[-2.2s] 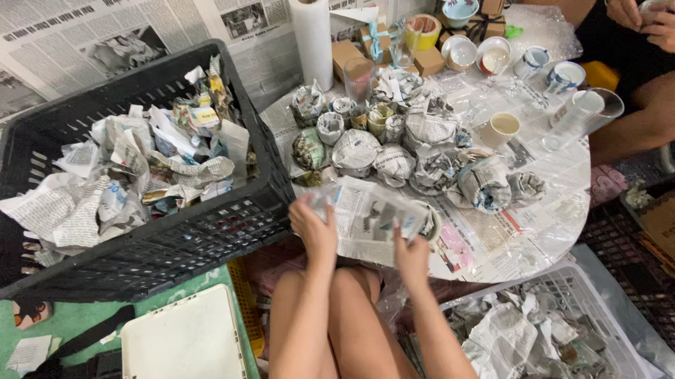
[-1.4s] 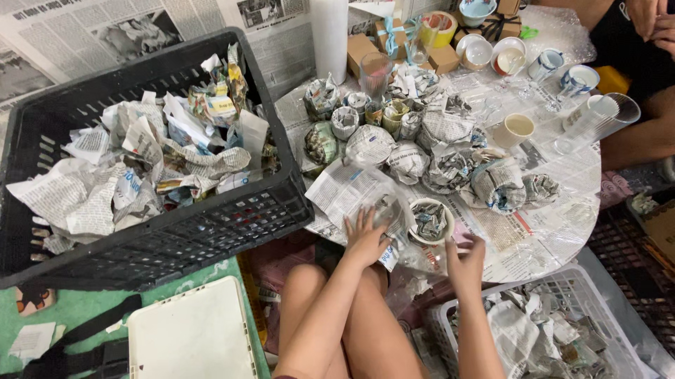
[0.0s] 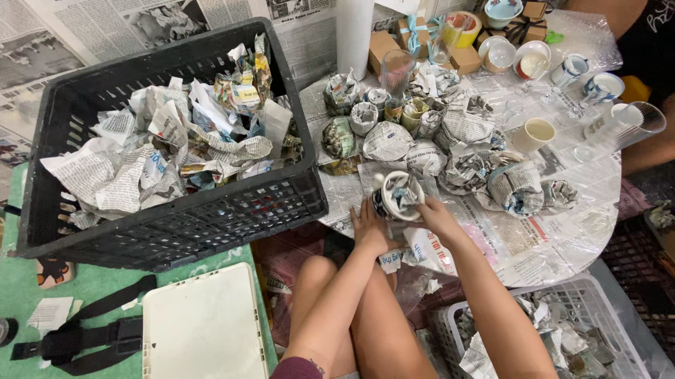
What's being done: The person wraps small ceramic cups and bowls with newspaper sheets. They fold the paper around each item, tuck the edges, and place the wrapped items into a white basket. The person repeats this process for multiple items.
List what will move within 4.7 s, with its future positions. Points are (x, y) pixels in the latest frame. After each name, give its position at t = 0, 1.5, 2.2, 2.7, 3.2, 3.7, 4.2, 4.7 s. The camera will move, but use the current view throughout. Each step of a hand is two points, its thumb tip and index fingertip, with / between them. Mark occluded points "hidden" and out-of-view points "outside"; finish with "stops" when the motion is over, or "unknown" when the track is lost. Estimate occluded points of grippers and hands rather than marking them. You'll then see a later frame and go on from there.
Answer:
flat newspaper sheet: (399, 216) (403, 223) (405, 222) (408, 215) (409, 214) (411, 219) (416, 208) (414, 209)
white ceramic cup with handles: (399, 197) (405, 206) (407, 205) (407, 204) (410, 206) (406, 211) stops
left hand: (408, 248)/(381, 206) (377, 244)/(382, 227) (407, 236)/(399, 221) (404, 222)/(400, 213) (408, 228)/(406, 206) (412, 242)/(414, 222) (417, 238)/(412, 204) (414, 238)/(414, 217)
right hand: (418, 205)/(413, 206) (437, 248)/(434, 236) (419, 215)/(419, 208) (418, 231)/(419, 218) (414, 237)/(414, 230) (441, 210)/(458, 199) (426, 232)/(425, 219) (430, 205)/(432, 192)

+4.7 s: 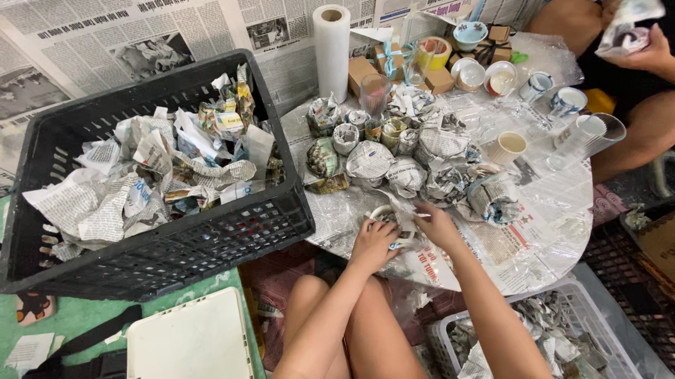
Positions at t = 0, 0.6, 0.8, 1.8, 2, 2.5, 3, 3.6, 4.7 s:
flat newspaper sheet: (399, 221) (396, 224) (394, 225) (393, 226) (391, 229) (395, 232) (392, 227) (377, 216) (358, 194)
white ceramic cup with handles: (388, 225) (386, 226) (385, 225) (384, 225) (383, 227) (384, 231) (382, 226) (369, 215) (352, 193)
left hand: (400, 250)/(399, 229) (394, 257)/(397, 242) (394, 256)/(395, 242) (396, 256)/(395, 225) (398, 256)/(389, 220) (399, 257)/(393, 222) (401, 251)/(397, 229) (395, 231)/(383, 206) (358, 209)/(354, 190)
right hand: (414, 216)/(415, 204) (396, 210)/(394, 199) (399, 214)/(390, 202) (398, 210)/(395, 202) (402, 212)/(400, 203) (406, 214)/(406, 209) (405, 219)/(403, 208) (378, 185)/(380, 171) (323, 170)/(303, 154)

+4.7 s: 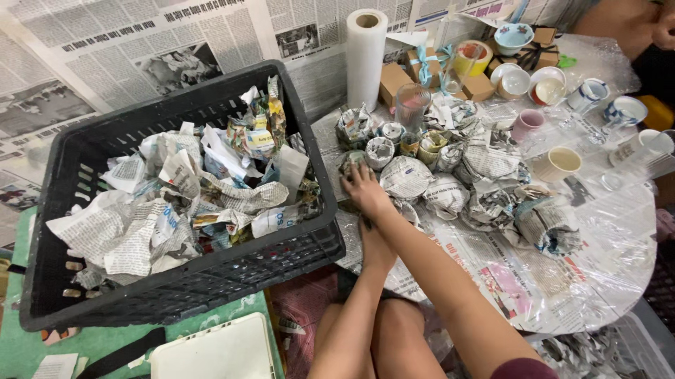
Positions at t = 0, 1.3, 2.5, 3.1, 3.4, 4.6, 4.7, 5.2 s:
flat newspaper sheet: (399, 215) (399, 229) (370, 202) (352, 173) (348, 174) (353, 177) stops
white ceramic cup with handles: (392, 215) (399, 226) (370, 199) (352, 170) (351, 172) hidden hidden hidden
crumpled green and yellow newspaper: (356, 166) (399, 216) (369, 190) (350, 163) stops
small clear glass: hidden hidden hidden hidden hidden (563, 137) (587, 139) (481, 262)
left hand: (398, 232)/(394, 211) (410, 240)/(378, 200) (357, 196)/(342, 189) (349, 173)/(325, 167) (360, 192)/(342, 177) (493, 246)/(492, 234) (490, 249)/(487, 232) (471, 272)/(471, 253)
right hand: (361, 187)/(340, 170) (419, 213)/(419, 202) (396, 205)/(394, 193) (360, 176)/(370, 166) (368, 189)/(372, 176) (553, 140)/(559, 136) (575, 151)/(585, 145) (487, 261)/(499, 248)

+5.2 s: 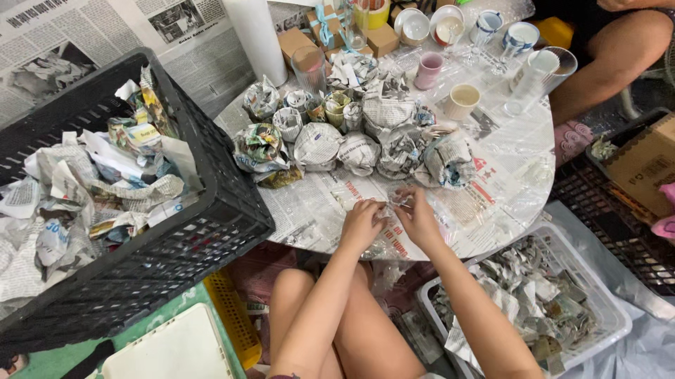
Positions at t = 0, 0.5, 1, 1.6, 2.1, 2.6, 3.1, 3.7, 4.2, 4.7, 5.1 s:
small clear glass: (388, 210) (381, 216) (394, 210) (394, 210) (394, 210) (394, 210) hidden hidden hidden hidden (410, 234)
wrinkled newspaper sheet: hidden hidden hidden (499, 274) (516, 264) (512, 285) (432, 255) (371, 254) (344, 240) (317, 229) (331, 220)
left hand: (385, 221)/(383, 204) (386, 229)/(379, 207) (403, 255)/(392, 254) (456, 307)/(444, 294) (451, 308)/(441, 295) (493, 309)/(478, 261) (388, 251)/(391, 248) (340, 293)/(338, 272) (304, 276)/(270, 255) (322, 269)/(309, 244) (344, 248)/(337, 221)
right hand: (394, 207)/(401, 192) (423, 257)/(443, 245) (495, 332)/(524, 317) (474, 299)/(489, 295) (520, 261)/(533, 249) (543, 281)/(557, 277) (504, 274)/(516, 262) (360, 333)/(367, 280) (385, 254)/(382, 251) (348, 221)/(350, 220) (393, 231)/(424, 221)

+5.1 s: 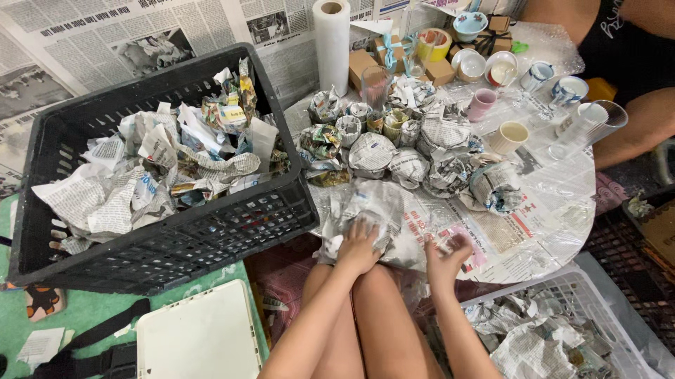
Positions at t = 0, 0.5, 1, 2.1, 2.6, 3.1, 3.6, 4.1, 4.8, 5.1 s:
small clear glass: (447, 244) (392, 223) (373, 225) hidden hidden hidden hidden hidden hidden hidden
wrinkled newspaper sheet: (369, 221) (370, 219) (375, 221) (385, 222) (383, 225) (386, 226) (385, 222) (393, 214) (387, 209) (385, 210)
left hand: (379, 249)/(375, 223) (375, 240)/(379, 216) (356, 222)/(354, 210) (376, 236)/(378, 225) (365, 265)/(366, 242) (371, 254)/(371, 242) (376, 262)/(364, 222) (384, 219)/(372, 205) (385, 230)/(382, 208) (379, 231)/(379, 213)
right hand: (429, 240)/(460, 236) (404, 227)/(407, 214) (387, 233)/(389, 213) (399, 234)/(397, 221) (389, 239)/(389, 223) (395, 272)/(388, 248) (408, 245)/(397, 223) (412, 226)/(422, 214) (393, 228)/(392, 212) (395, 236)/(396, 216)

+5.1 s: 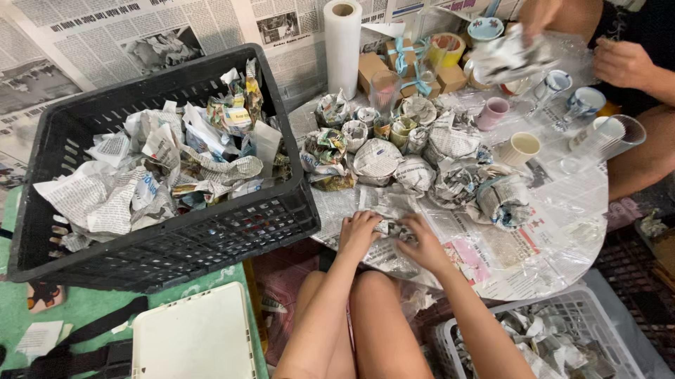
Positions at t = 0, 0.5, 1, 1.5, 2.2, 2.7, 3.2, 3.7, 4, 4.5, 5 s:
wrinkled newspaper sheet: (387, 216) (389, 216) (384, 223) (384, 228) (385, 228) (377, 220) (371, 210) (385, 223) (380, 217) (388, 172) (352, 123)
left hand: (380, 237)/(381, 219) (384, 231)/(380, 217) (379, 222)/(371, 212) (379, 221)/(372, 219) (379, 218)/(375, 214) (383, 235)/(369, 225) (382, 225)/(376, 215) (400, 234)/(386, 219) (393, 227)/(378, 209) (389, 184)/(374, 154) (357, 155)/(350, 143)
right hand: (396, 243)/(398, 223) (402, 230)/(401, 222) (393, 243)/(393, 225) (388, 250)/(393, 221) (388, 238)/(391, 214) (392, 231)/(390, 212) (377, 246)/(382, 224) (379, 217)/(380, 202) (374, 211)/(381, 199) (389, 163)/(396, 159) (346, 116)/(349, 98)

